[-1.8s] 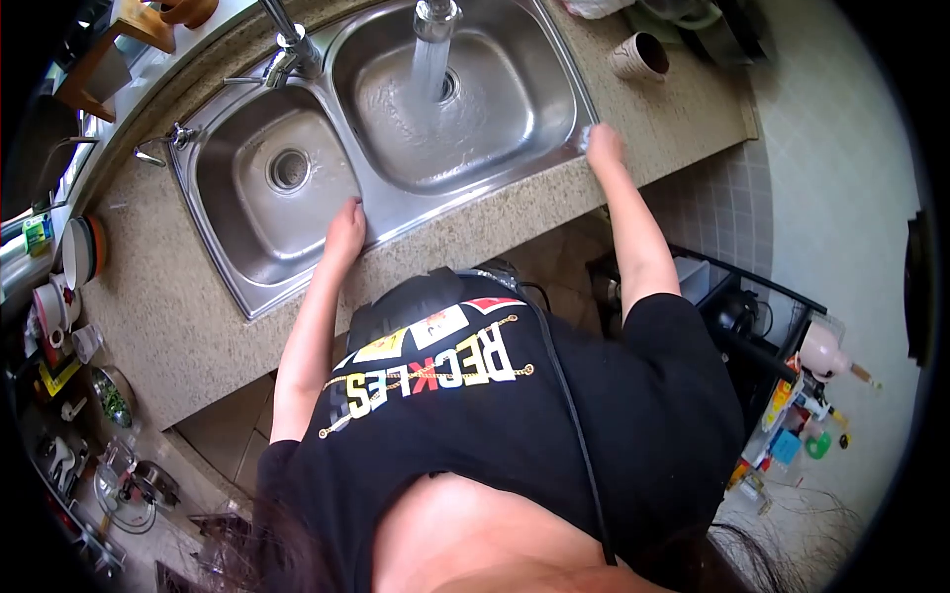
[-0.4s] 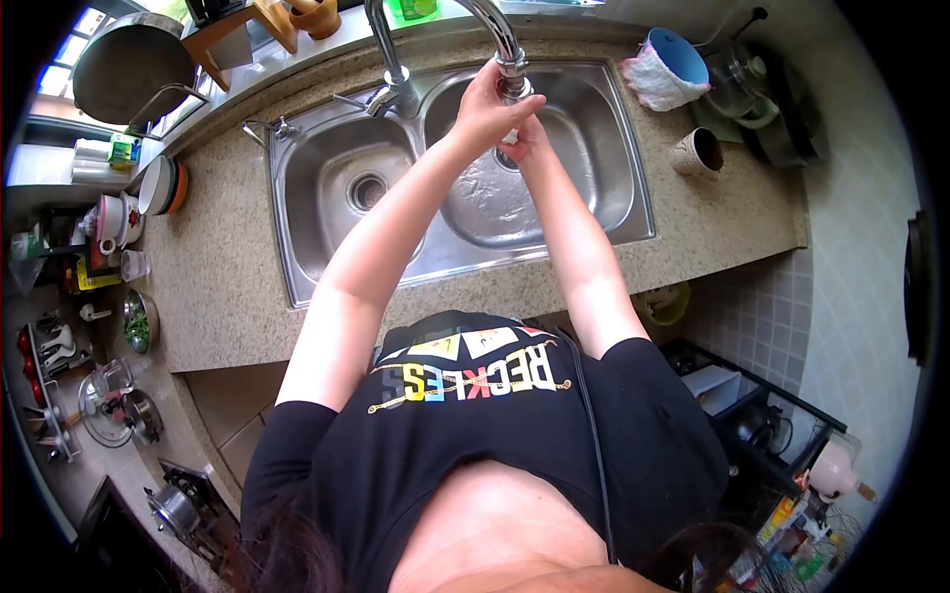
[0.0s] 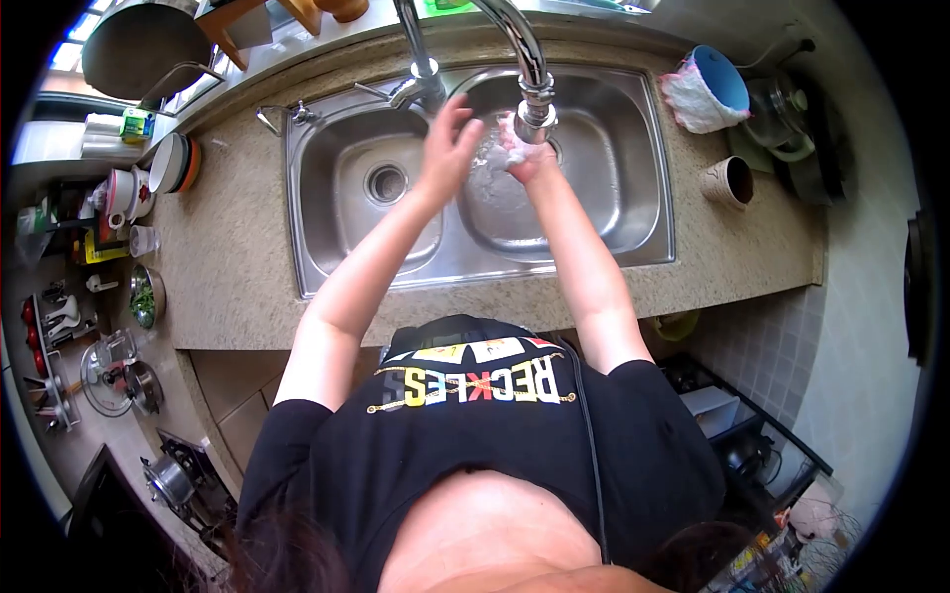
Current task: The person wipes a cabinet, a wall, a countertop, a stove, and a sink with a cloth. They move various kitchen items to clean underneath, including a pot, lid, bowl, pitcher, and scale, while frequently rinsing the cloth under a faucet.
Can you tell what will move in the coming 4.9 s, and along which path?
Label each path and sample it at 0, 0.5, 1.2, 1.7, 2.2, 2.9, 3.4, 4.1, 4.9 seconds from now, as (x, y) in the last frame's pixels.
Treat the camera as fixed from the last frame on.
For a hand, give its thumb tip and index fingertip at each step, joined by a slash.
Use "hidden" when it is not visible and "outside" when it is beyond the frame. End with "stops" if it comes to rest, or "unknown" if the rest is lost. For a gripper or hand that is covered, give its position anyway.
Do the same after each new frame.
small white cloth: (512, 142) (513, 154) (529, 213) (539, 252) (537, 224) (725, 282) (698, 262) (763, 194) (689, 189)
beige mug with dark interior: (727, 182) (727, 182) (727, 182) (727, 182) (727, 182) (727, 182) (727, 182) (729, 181) (708, 201)
left hand: (474, 123)/(456, 98) (394, 75)/(384, 69) (496, 146)/(513, 155) (498, 180)/(502, 192) (520, 194)/(534, 197) (536, 257)/(538, 228) (721, 225)/(709, 179) (745, 207)/(733, 162) (725, 222)/(709, 186)
right hand: (522, 115)/(511, 116) (527, 115)/(516, 121) (495, 182)/(520, 144) (532, 256)/(535, 238) (539, 236)/(547, 212) (730, 280)/(737, 280) (706, 256)/(704, 251) (772, 199)/(758, 206) (695, 194)/(694, 195)

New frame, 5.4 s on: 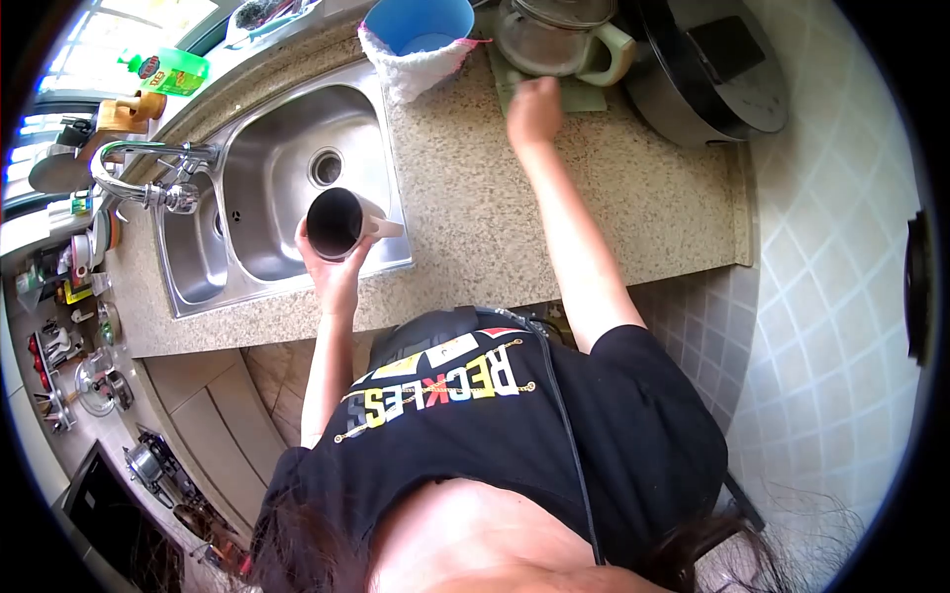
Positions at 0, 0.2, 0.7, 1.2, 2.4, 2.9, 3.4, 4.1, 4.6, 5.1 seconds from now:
small white cloth: (515, 82) (444, 163) (504, 160) (596, 168) (598, 164) (633, 275) (656, 271) (613, 270) (606, 239) (568, 92)
beige mug with dark interior: (340, 224) (368, 217) (461, 229) (519, 221) stops
glass kettle with green handle and lid: (554, 33) (554, 33) (554, 33) (554, 33) (548, 14) (677, 186) (692, 191) stops
blue bowl with white rag draped on it: (419, 40) (419, 40) (419, 40) (419, 40) (419, 40) (419, 40) (419, 40) (419, 40) (416, 26) (400, 33)
left hand: (370, 238)/(313, 214) (395, 237)/(338, 203) (473, 261)/(439, 195) (518, 261)/(515, 179) (536, 45)/(528, 73) (626, 216)/(607, 224) (666, 234)/(647, 233) (661, 240)/(655, 193) (430, 64)/(410, 56) (438, 96)/(405, 67)
right hand: (516, 86)/(526, 89) (457, 146)/(457, 146) (513, 156)/(510, 149) (600, 165)/(599, 155) (604, 168)/(606, 161) (642, 273)/(647, 263) (665, 270)/(667, 261) (622, 258)/(621, 246) (614, 237)/(614, 225) (574, 94)/(581, 85)

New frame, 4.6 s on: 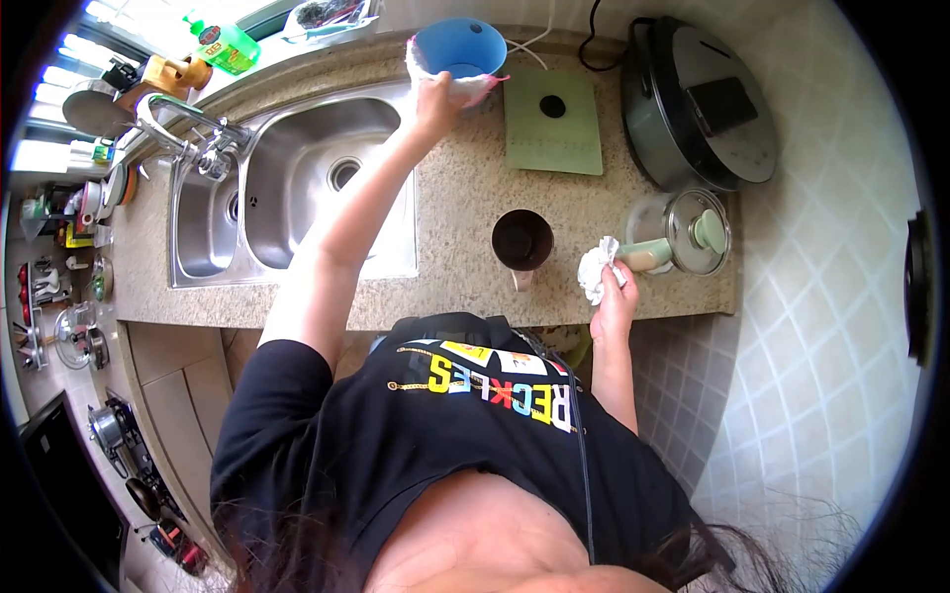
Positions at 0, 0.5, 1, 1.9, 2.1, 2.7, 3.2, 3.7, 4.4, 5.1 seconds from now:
small white cloth: (597, 268) (579, 134) (517, 69) (538, 140) (544, 134) (570, 120) (521, 135) (510, 129) (562, 137) (554, 145)
left hand: (464, 93)/(448, 82) (467, 121)/(443, 91) (521, 160)/(504, 137) (520, 154)/(509, 152) (519, 154)/(508, 153) (518, 152)/(507, 152) (517, 152)/(509, 153) (517, 151)/(509, 152) (481, 129)/(510, 153) (486, 134)/(508, 154)
right hand: (604, 267)/(606, 257) (584, 136)/(591, 129) (530, 76)/(527, 73) (552, 147)/(541, 141) (565, 133)/(559, 128) (571, 124)/(572, 119) (539, 134)/(525, 131) (524, 129)/(521, 126) (566, 143)/(564, 136) (564, 140)/(567, 131)

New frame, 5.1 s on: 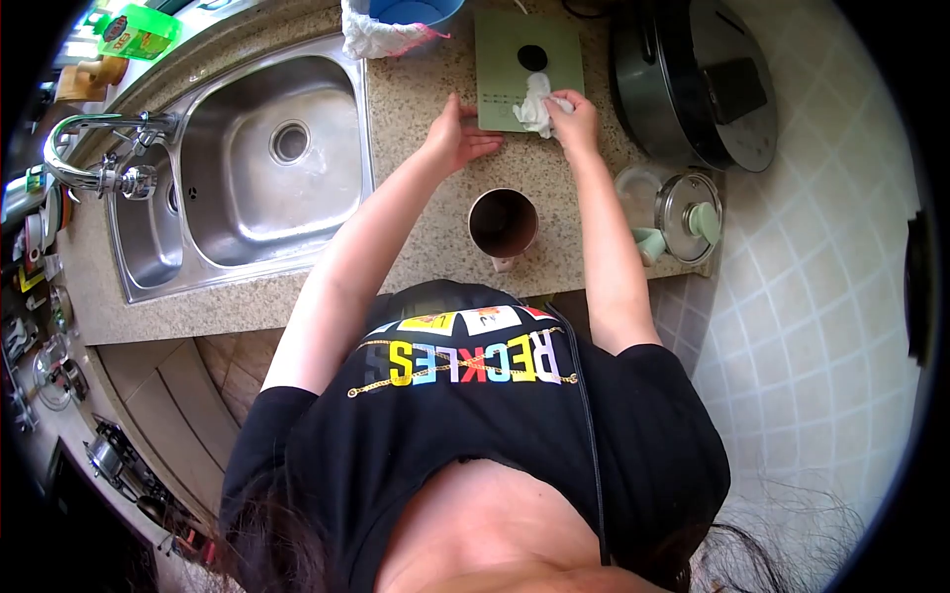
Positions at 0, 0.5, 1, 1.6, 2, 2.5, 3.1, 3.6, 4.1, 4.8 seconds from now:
small white cloth: (534, 107) (543, 76) (474, 33) (525, 104) (579, 122) (595, 120) hidden hidden (474, 27) (429, 116)
flat green kettle base: (528, 70) (528, 66) (528, 66) (531, 66) (538, 71) (546, 59) outside outside outside outside
left hand: (454, 94)/(479, 113) (494, 107)/(479, 112) (495, 109)/(479, 113) (496, 108)/(480, 113) (496, 100)/(479, 104) (514, 72)/(508, 76) outside outside outside outside
right hand: (547, 101)/(550, 90) (542, 85)/(544, 81) (487, 28)/(487, 24) (531, 115)/(528, 108) (579, 124)/(588, 120) (583, 124)/(592, 119) (567, 21)/(585, 12) (479, 26)/(498, 8) (487, 37)/(472, 27) (445, 111)/(426, 102)

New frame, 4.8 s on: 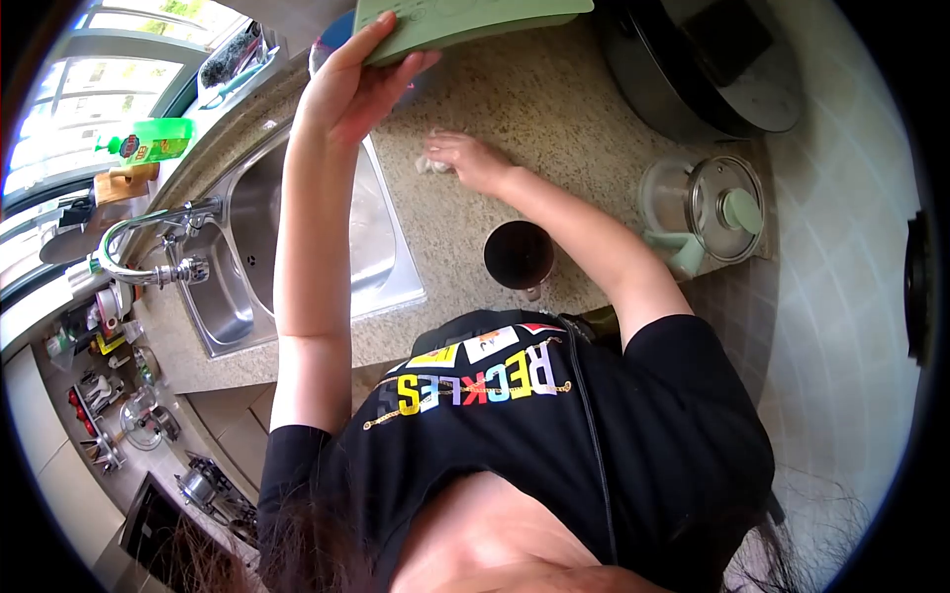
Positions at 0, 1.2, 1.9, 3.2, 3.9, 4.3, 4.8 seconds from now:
small white cloth: (432, 160) (489, 151) (493, 154) (361, 176) (354, 197) (356, 211) (322, 252)
flat green kettle base: (463, 19) (528, 40) (535, 57) (530, 65) stops
left hand: (380, 21)/(404, 26) (507, 75)/(510, 77) (523, 92)/(519, 94) (355, 215)/(356, 200) (353, 226)/(357, 219) (335, 235)/(337, 230) (287, 300)/(295, 283)
right hand: (446, 151)/(425, 147) (491, 164)/(480, 127) (498, 174)/(483, 142) (529, 256)/(538, 227) (513, 297)/(546, 235) (509, 307)/(532, 252) (361, 367)/(345, 344)

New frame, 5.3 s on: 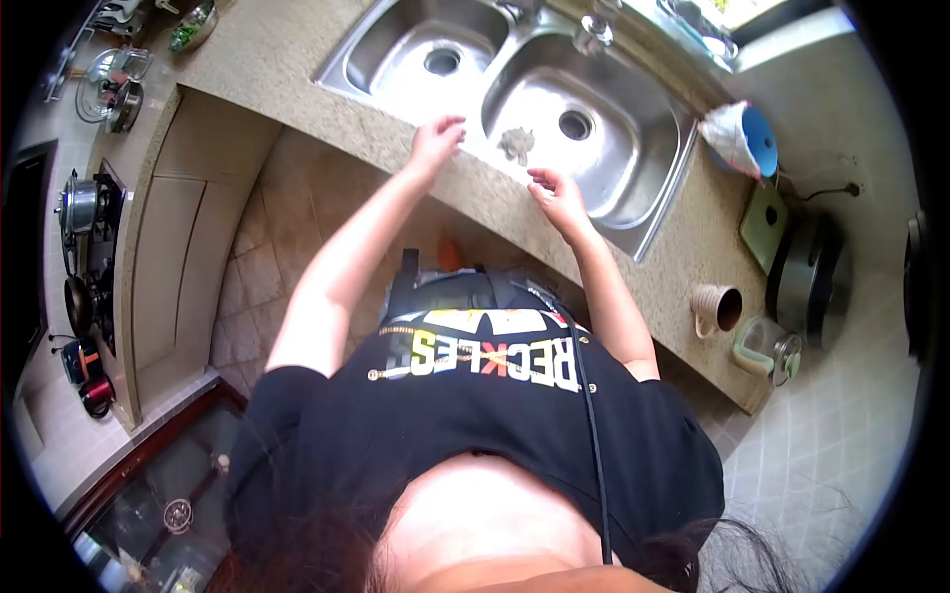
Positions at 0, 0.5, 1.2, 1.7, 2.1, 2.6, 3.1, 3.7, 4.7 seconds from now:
small white cloth: (515, 144) (515, 144) (515, 144) (515, 144) (515, 144) (515, 144) (514, 146) hidden (542, 81)
curved chrome faucet spout: (598, 21) (598, 21) (598, 21) outside outside outside stops
left hand: (461, 127)/(465, 120) (356, 114)/(364, 107) (434, 13)/(462, 18) (571, 49)/(580, 49) (561, 44)/(573, 47) (507, 17)/(503, 16) (490, 12)/(489, 12) (544, 68)/(554, 76) (516, 48)/(519, 48)
right hand: (529, 185)/(531, 170) outside (578, 62)/(568, 59) (564, 29)/(591, 18) (580, 37)/(590, 29) (546, 55)/(531, 56) (506, 145)/(513, 139) (531, 67)/(528, 72) (550, 76)/(539, 71)

